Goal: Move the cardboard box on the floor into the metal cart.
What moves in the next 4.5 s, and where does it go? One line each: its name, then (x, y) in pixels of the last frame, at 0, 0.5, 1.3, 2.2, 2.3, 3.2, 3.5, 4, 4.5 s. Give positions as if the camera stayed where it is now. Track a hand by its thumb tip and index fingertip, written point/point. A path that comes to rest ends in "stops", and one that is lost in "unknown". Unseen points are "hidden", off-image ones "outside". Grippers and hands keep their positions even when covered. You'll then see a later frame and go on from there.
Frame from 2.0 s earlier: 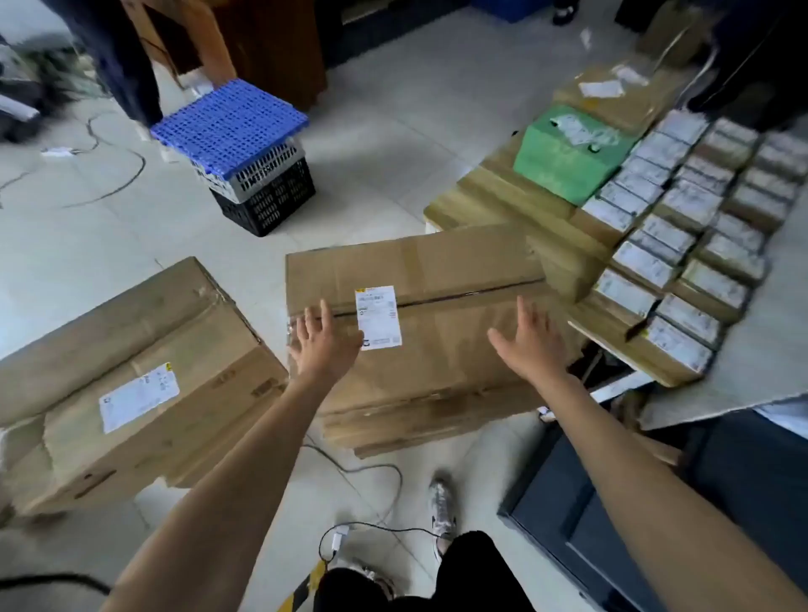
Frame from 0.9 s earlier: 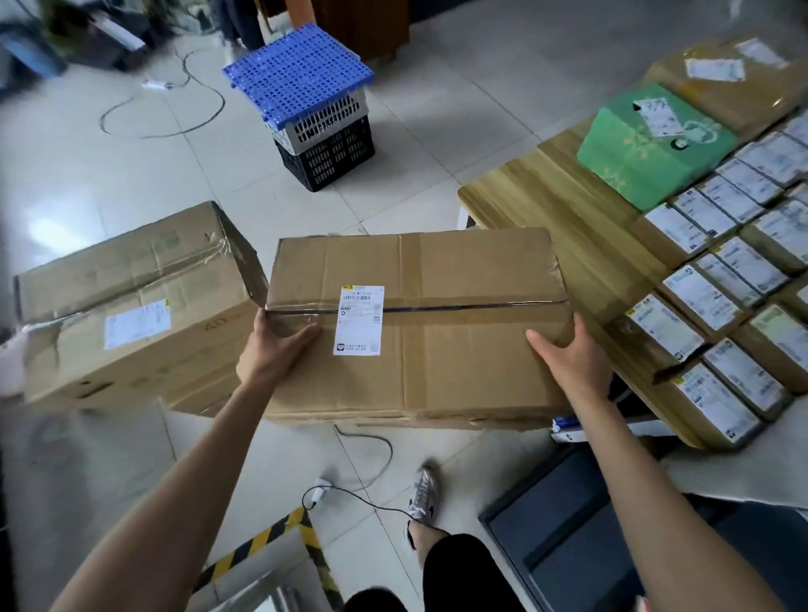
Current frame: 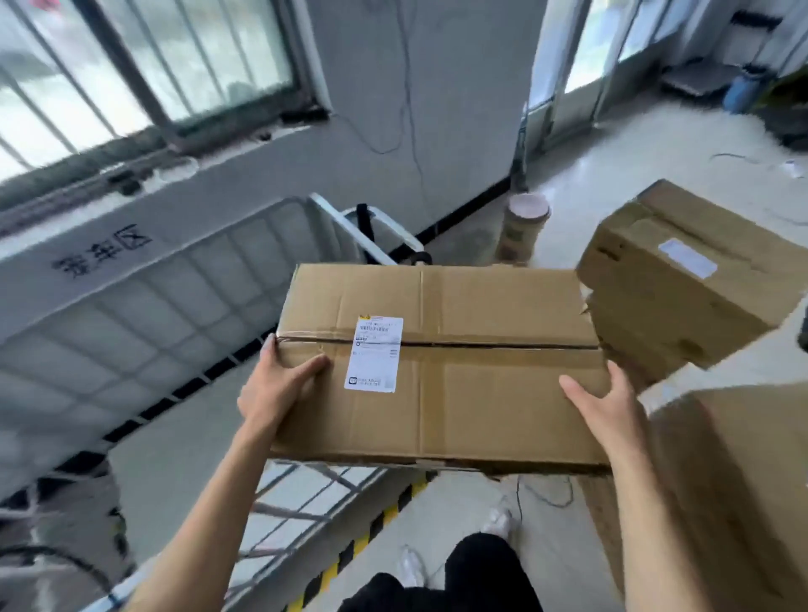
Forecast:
cardboard box with yellow-cornered label: (436, 362) (303, 434) (310, 339) (336, 384) (339, 388) (321, 368) (321, 366) (308, 341) (307, 345)
left hand: (327, 351)/(277, 331) (189, 494)/(136, 506) (249, 365)/(217, 384) (306, 411)/(280, 414) (316, 426)/(287, 423) (318, 399)/(290, 388) (318, 397)/(290, 386) (299, 373)/(277, 359) (297, 333)/(286, 326)
right hand: (560, 374)/(604, 361) (401, 383)/(426, 360) (368, 297)/(385, 278) (384, 364)/(391, 348) (383, 375)/(389, 357) (357, 367)/(360, 348) (356, 364)/(359, 345) (345, 337)/(344, 324) (335, 316)/(336, 306)

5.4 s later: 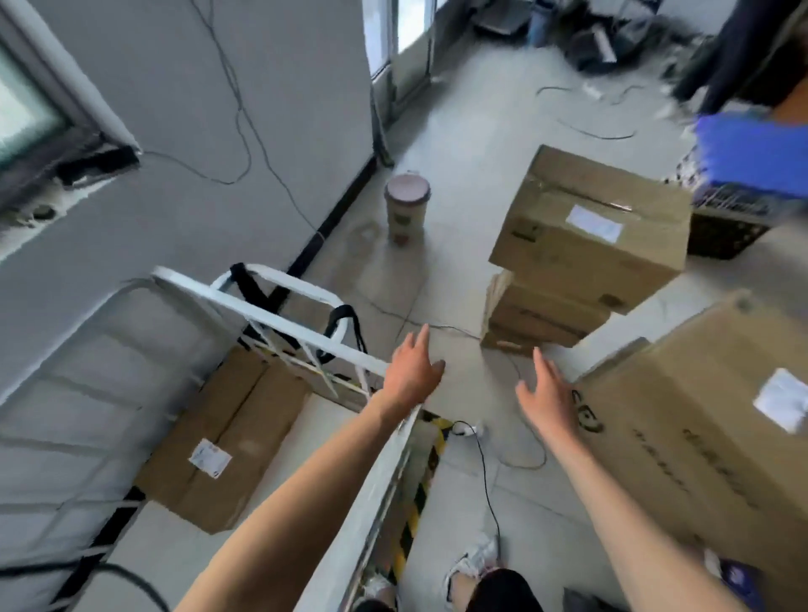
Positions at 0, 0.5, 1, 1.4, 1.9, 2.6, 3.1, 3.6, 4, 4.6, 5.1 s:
large cardboard box with QR code: (713, 423) (713, 423) (713, 423) (714, 429) (707, 433) (646, 374) (362, 461) (246, 510) (161, 564) outside outside
left hand: (442, 360)/(424, 324) (703, 386)/(683, 341) (767, 406)/(756, 361) (750, 386)/(719, 329) (710, 375)/(675, 339) (609, 412)/(554, 374) outside outside outside outside outside
right hand: (523, 383)/(539, 350) outside outside outside outside outside (488, 452)/(502, 371) (306, 438)/(306, 373) (221, 467)/(220, 413) outside/(197, 542) outside/(189, 563)

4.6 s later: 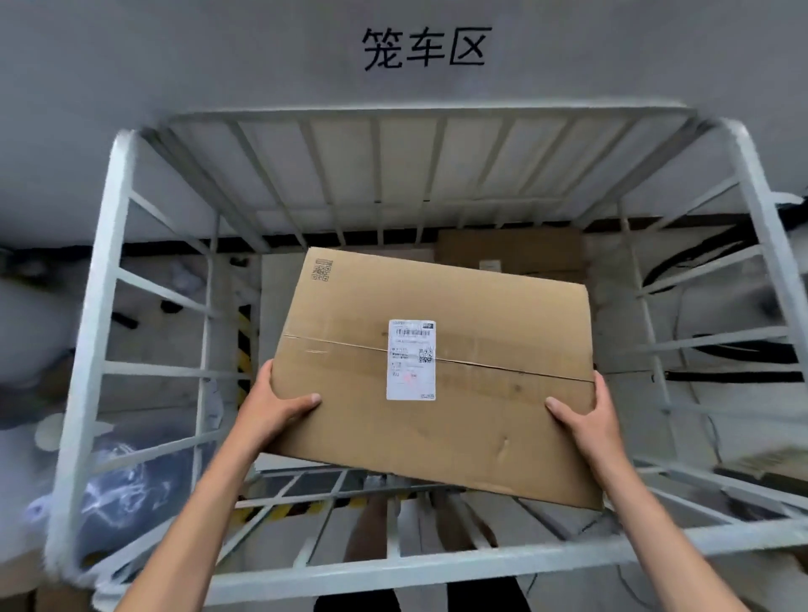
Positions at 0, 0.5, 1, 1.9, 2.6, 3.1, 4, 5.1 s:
large cardboard box with QR code: (433, 370) (369, 352) (359, 313) (363, 288) (364, 278) stops
left hand: (321, 397)/(285, 362) (294, 386)/(267, 368) (295, 356)/(270, 350) (349, 331)/(323, 305) (377, 323)/(361, 292) (517, 357)/(503, 304) outside outside
right hand: (543, 403)/(587, 374) (454, 368)/(480, 344) (420, 311)/(441, 291) (392, 336)/(407, 308) (414, 326)/(430, 296) (533, 366)/(578, 344) outside outside

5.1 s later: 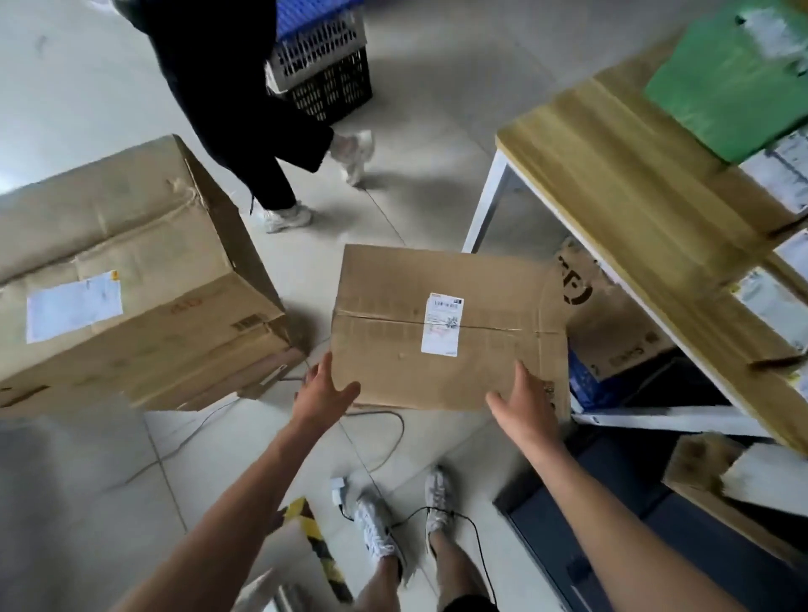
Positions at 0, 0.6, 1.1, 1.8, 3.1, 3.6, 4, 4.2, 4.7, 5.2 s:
creased cardboard box with QR code: (448, 328) (429, 341) (433, 384) (237, 559) outside outside outside outside outside outside
left hand: (358, 383)/(327, 350) (370, 337)/(354, 328) (342, 415)/(316, 409) outside outside outside outside outside outside outside
right hand: (490, 391)/(520, 359) (526, 335)/(557, 329) (537, 358)/(574, 340) outside/(318, 486) outside outside outside outside outside outside

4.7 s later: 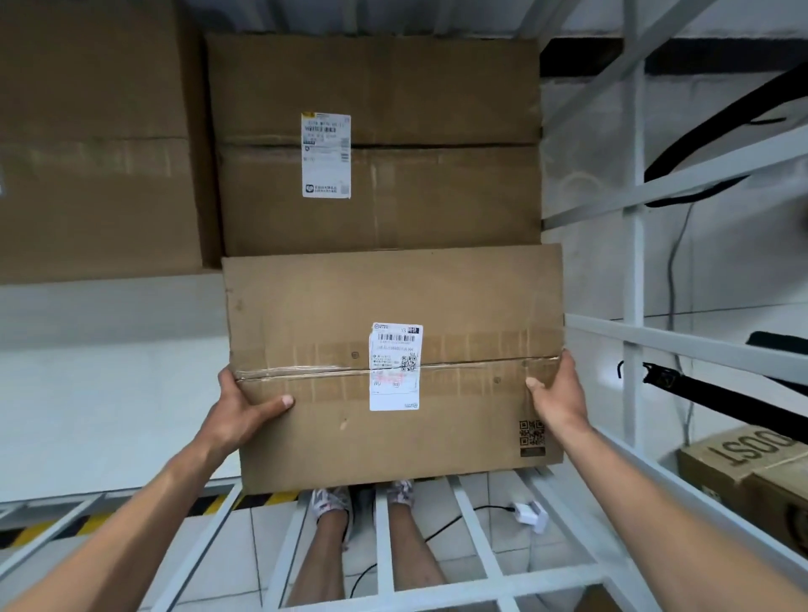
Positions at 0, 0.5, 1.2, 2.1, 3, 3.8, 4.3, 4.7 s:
creased cardboard box with QR code: (398, 366) (414, 376) stops
left hand: (290, 401)/(244, 369) (385, 448)/(330, 320) unknown
right hand: (528, 379)/(561, 351) (473, 455)/(538, 364) unknown

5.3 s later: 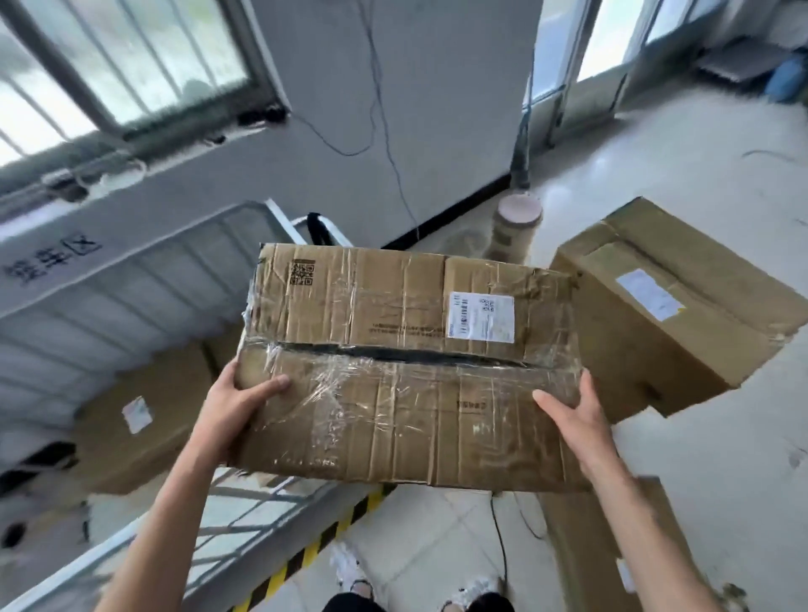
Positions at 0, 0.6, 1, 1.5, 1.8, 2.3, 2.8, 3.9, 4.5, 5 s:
worn, heavily taped cardboard box: (410, 366) (153, 377) (111, 365) (107, 447) (99, 484) (132, 491) (150, 493) (28, 477) hidden hidden
left hand: (290, 382)/(268, 364) (18, 443)/(21, 442) outside (18, 515)/(12, 521) (26, 547)/(17, 550) (74, 548)/(64, 552) (101, 550)/(82, 562) (158, 437)/(157, 397) (382, 514)/(407, 461) (565, 539)/(581, 500)
right hand: (535, 390)/(585, 367) (259, 328)/(306, 300) (204, 316)/(232, 300) (180, 413)/(223, 386) (177, 452)/(212, 425) (205, 464)/(231, 439) (224, 466)/(245, 443) (158, 438)/(184, 403) (399, 546)/(446, 542) outside

